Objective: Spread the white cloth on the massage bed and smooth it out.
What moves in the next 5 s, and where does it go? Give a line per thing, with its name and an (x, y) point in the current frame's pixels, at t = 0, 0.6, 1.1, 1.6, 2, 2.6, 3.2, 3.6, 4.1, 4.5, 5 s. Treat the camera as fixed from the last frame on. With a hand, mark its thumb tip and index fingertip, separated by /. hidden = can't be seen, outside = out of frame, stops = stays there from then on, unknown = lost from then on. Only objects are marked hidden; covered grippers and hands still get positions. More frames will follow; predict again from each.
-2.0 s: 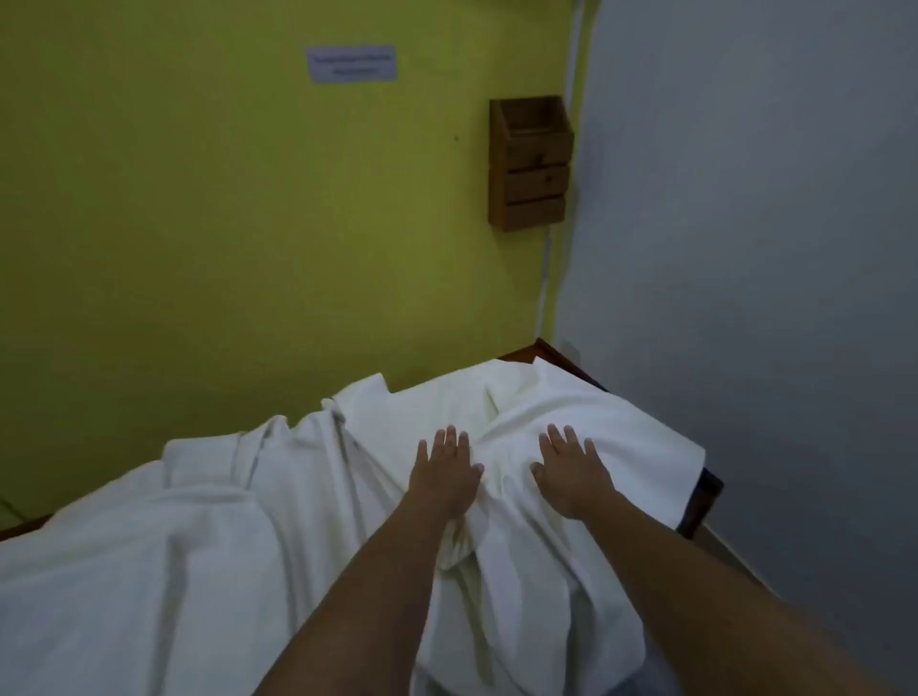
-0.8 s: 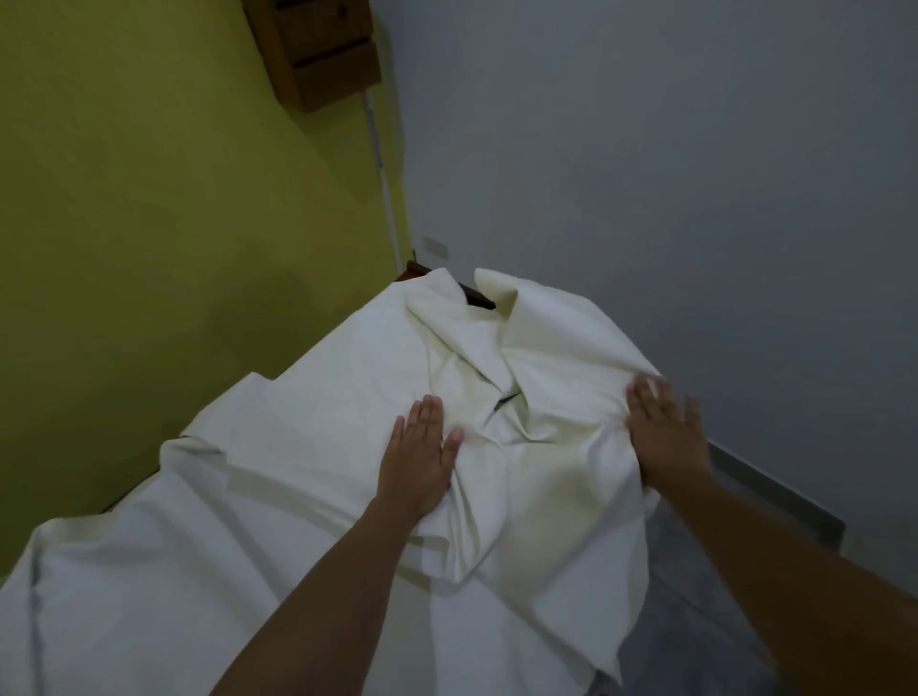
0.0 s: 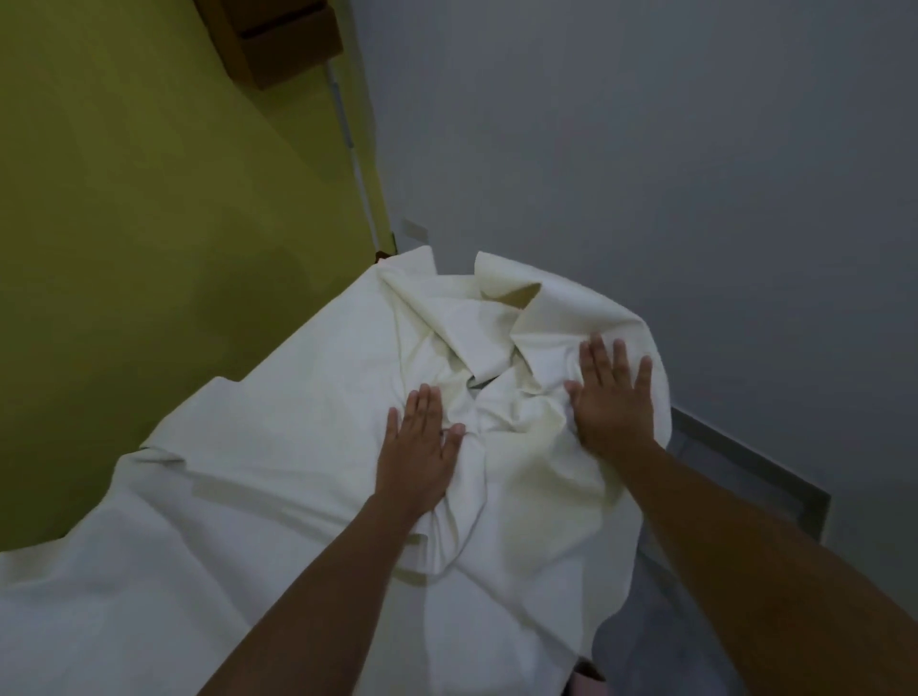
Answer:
white cloth: (337, 481) (339, 478) (420, 451) (411, 438) (423, 443) (409, 440) (404, 449) (419, 451) (438, 461) (360, 410) (348, 412)
left hand: (453, 428)/(428, 389) (476, 410)/(445, 370) (449, 333)/(431, 301) (421, 273)/(418, 241) (445, 306)/(424, 280) (421, 277)/(400, 255) (422, 276)/(406, 254) (485, 300)/(472, 285) (506, 315)/(494, 296) (523, 323)/(510, 300) (488, 314)/(467, 288)
right hand: (576, 385)/(594, 347) (539, 363)/(547, 330) (558, 351)/(572, 319) (509, 316)/(519, 293) (507, 324)/(514, 302) (505, 315)/(515, 299) (536, 330)/(535, 309) (626, 360)/(627, 337) (585, 349)/(593, 333) (631, 340)/(624, 339) (610, 329)/(630, 315)

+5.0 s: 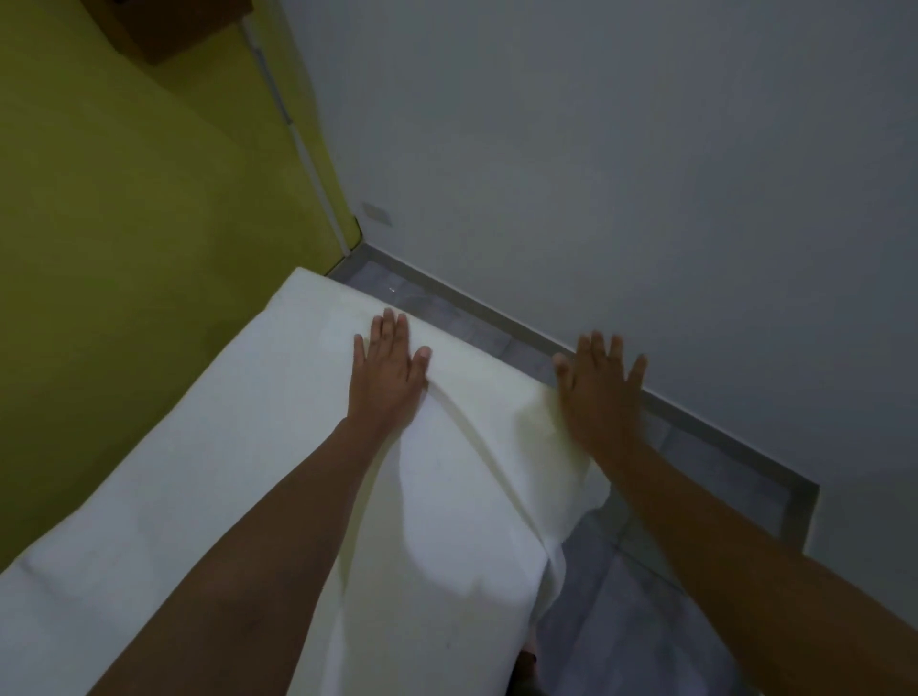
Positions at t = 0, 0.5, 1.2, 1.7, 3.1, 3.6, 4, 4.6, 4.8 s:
white cloth: (265, 466) (264, 476) (288, 503) outside stops
left hand: (419, 347)/(396, 315) (418, 342)/(390, 311) (521, 385)/(496, 353) (645, 356)/(616, 332) (430, 199)/(400, 209) (293, 202)/(262, 216) (176, 230)/(148, 252) (18, 318)/outside outside
right hand: (562, 361)/(588, 339) (523, 361)/(541, 332) (619, 435)/(631, 400) (747, 398)/(742, 369) (460, 162)/(444, 162) (319, 160)/(303, 160) (190, 187)/(176, 193) (3, 262)/outside outside

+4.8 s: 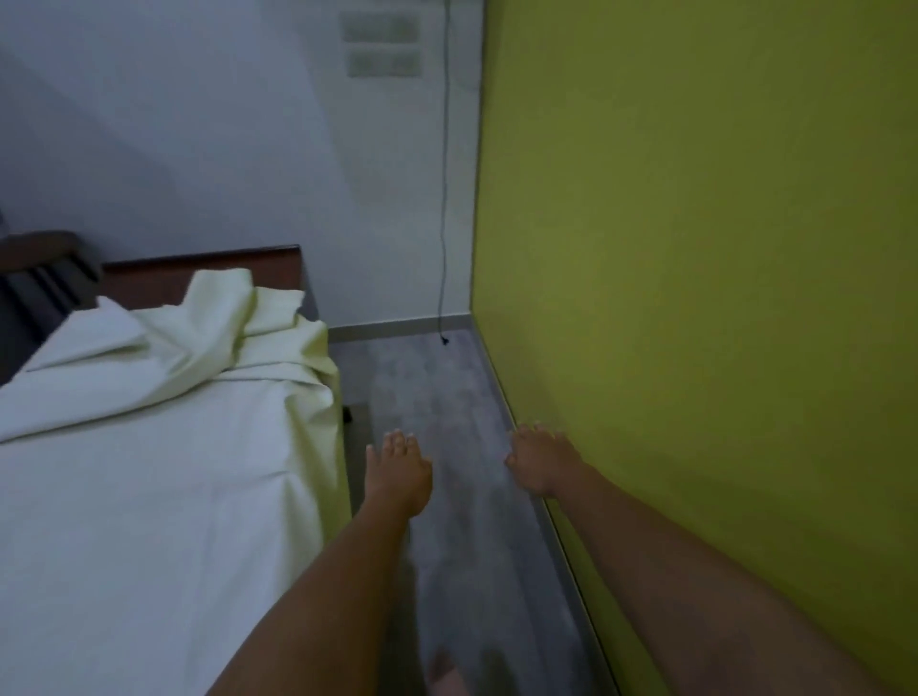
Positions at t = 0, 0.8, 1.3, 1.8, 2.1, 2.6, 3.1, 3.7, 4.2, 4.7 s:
white cloth: (158, 474) (158, 474) (107, 461) (98, 437) (105, 406) (137, 375) (144, 364) (146, 335) (190, 331) (187, 329)
left hand: (424, 452)/(408, 429) (239, 339)/(214, 333) (183, 333)/(151, 331) (167, 312)/(137, 311) (158, 297)/(126, 296) (198, 291)/(159, 288) (181, 286)/(147, 288) (198, 280)/(167, 268) (165, 275)/(132, 271) (119, 268)/(94, 264)
right hand: (508, 451)/(511, 432) (297, 320)/(293, 309) (224, 328)/(213, 308) (214, 321)/(208, 314) (243, 293)/(234, 285) (227, 267)/(222, 262) (253, 277)/(248, 271) (239, 257)/(241, 251) (215, 263)/(215, 251) (196, 257)/(193, 258)

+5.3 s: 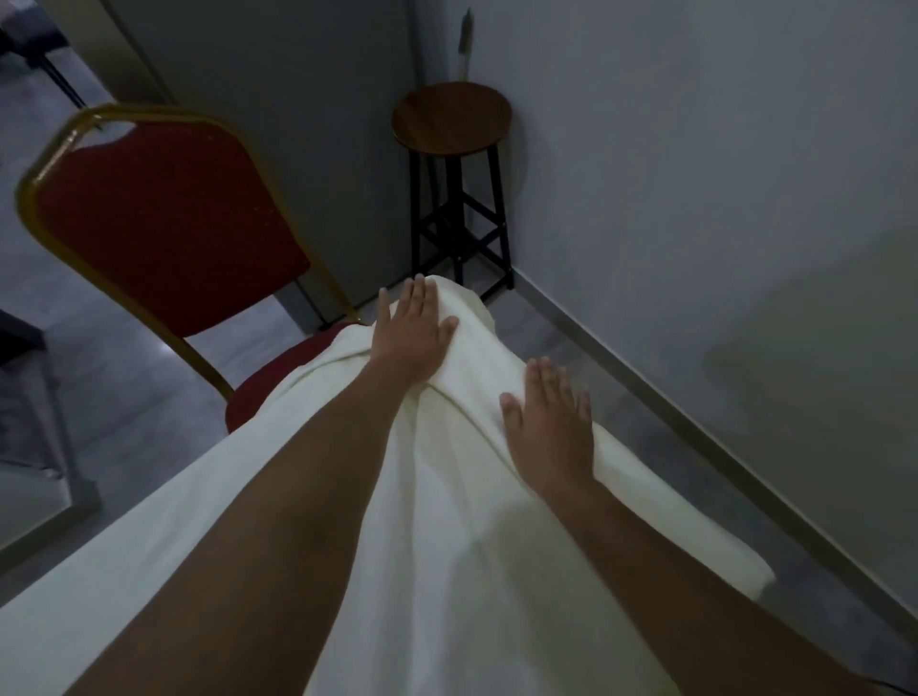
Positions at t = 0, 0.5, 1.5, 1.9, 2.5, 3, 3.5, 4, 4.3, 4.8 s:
white cloth: (402, 545) (426, 539) (380, 620) (443, 632) (427, 645) (427, 645) (427, 645) (422, 577) (417, 545) (431, 503)
left hand: (448, 315)/(426, 281) (480, 310)/(453, 280) (598, 434)/(570, 384) (654, 446)/(617, 399) (596, 403)/(548, 379) (553, 372)/(506, 358) (570, 401)/(515, 428) (619, 457)/(587, 494) (605, 423)/(580, 483) (617, 395)/(587, 420)
right hand: (511, 393)/(534, 361) (563, 392)/(569, 387) (696, 552)/(721, 501) (736, 556)/(740, 498) (705, 398)/(686, 355) (593, 324)/(563, 298) (527, 331)/(481, 322) (475, 298)/(433, 312) (475, 326)/(444, 343) (503, 274)/(479, 287)

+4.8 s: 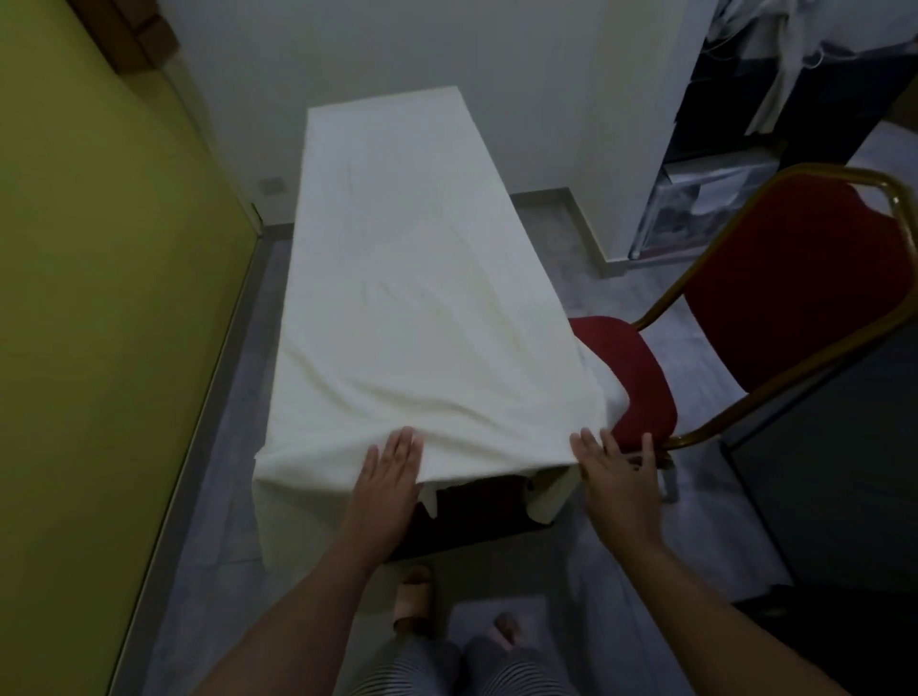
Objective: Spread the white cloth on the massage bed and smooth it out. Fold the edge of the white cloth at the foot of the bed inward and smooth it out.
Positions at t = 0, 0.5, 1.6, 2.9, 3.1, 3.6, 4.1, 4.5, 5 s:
left hand: (413, 492)/(412, 452) (296, 479)/(290, 426) (591, 377)/(592, 349) (596, 382)/(597, 366) (594, 383)/(596, 367) (595, 382)/(599, 368) (595, 384)/(601, 372) (595, 387)/(604, 374) (607, 385)/(618, 382)
right hand: (597, 492)/(581, 445) (603, 412)/(587, 368) (613, 445)/(612, 423) (598, 483)/(600, 483) (615, 500)/(609, 495) (585, 504)/(585, 499) (606, 453)/(611, 436) (609, 464)/(603, 466) (595, 506)/(598, 513)

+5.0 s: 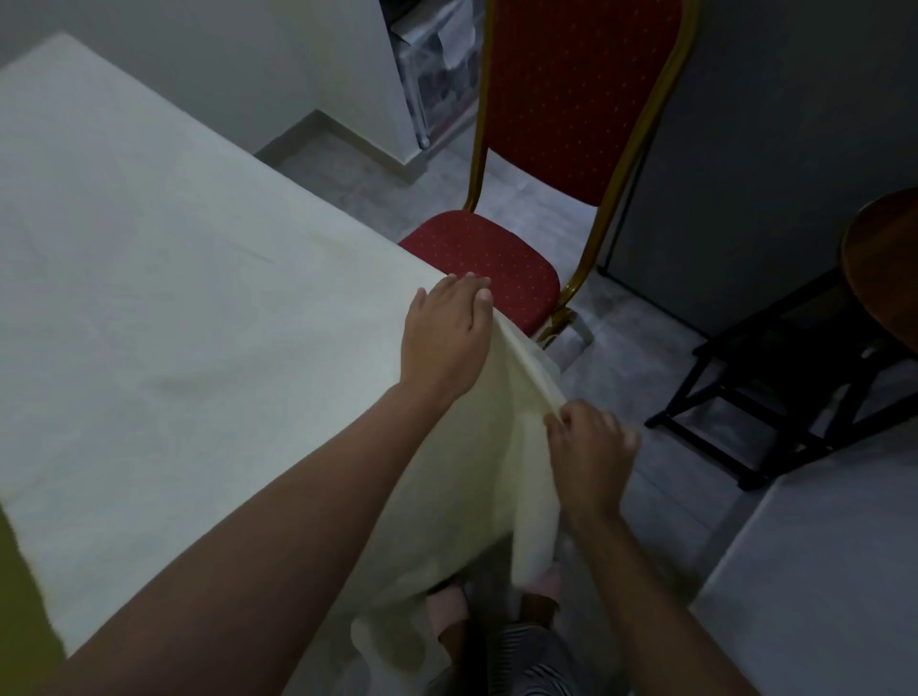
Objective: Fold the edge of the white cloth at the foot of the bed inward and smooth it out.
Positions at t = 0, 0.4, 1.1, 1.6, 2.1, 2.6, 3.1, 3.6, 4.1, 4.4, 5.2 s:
white cloth: (208, 337) (219, 330) (221, 335) (220, 338) (225, 342) (238, 338) (232, 345) (238, 341) (243, 345) stops
left hand: (479, 289)/(488, 277) (473, 292)/(480, 279) (473, 298)/(480, 286) (475, 300)/(483, 286) (474, 300)/(484, 291) stops
right hand: (549, 419)/(556, 426) (518, 436)/(520, 428) (608, 376)/(596, 360) (555, 437)/(557, 432) (576, 472)/(575, 467) (554, 483)/(556, 506) (623, 461)/(613, 455) (596, 472)/(605, 465) (594, 495)/(591, 497) (542, 504)/(546, 493) (606, 502)/(590, 496)

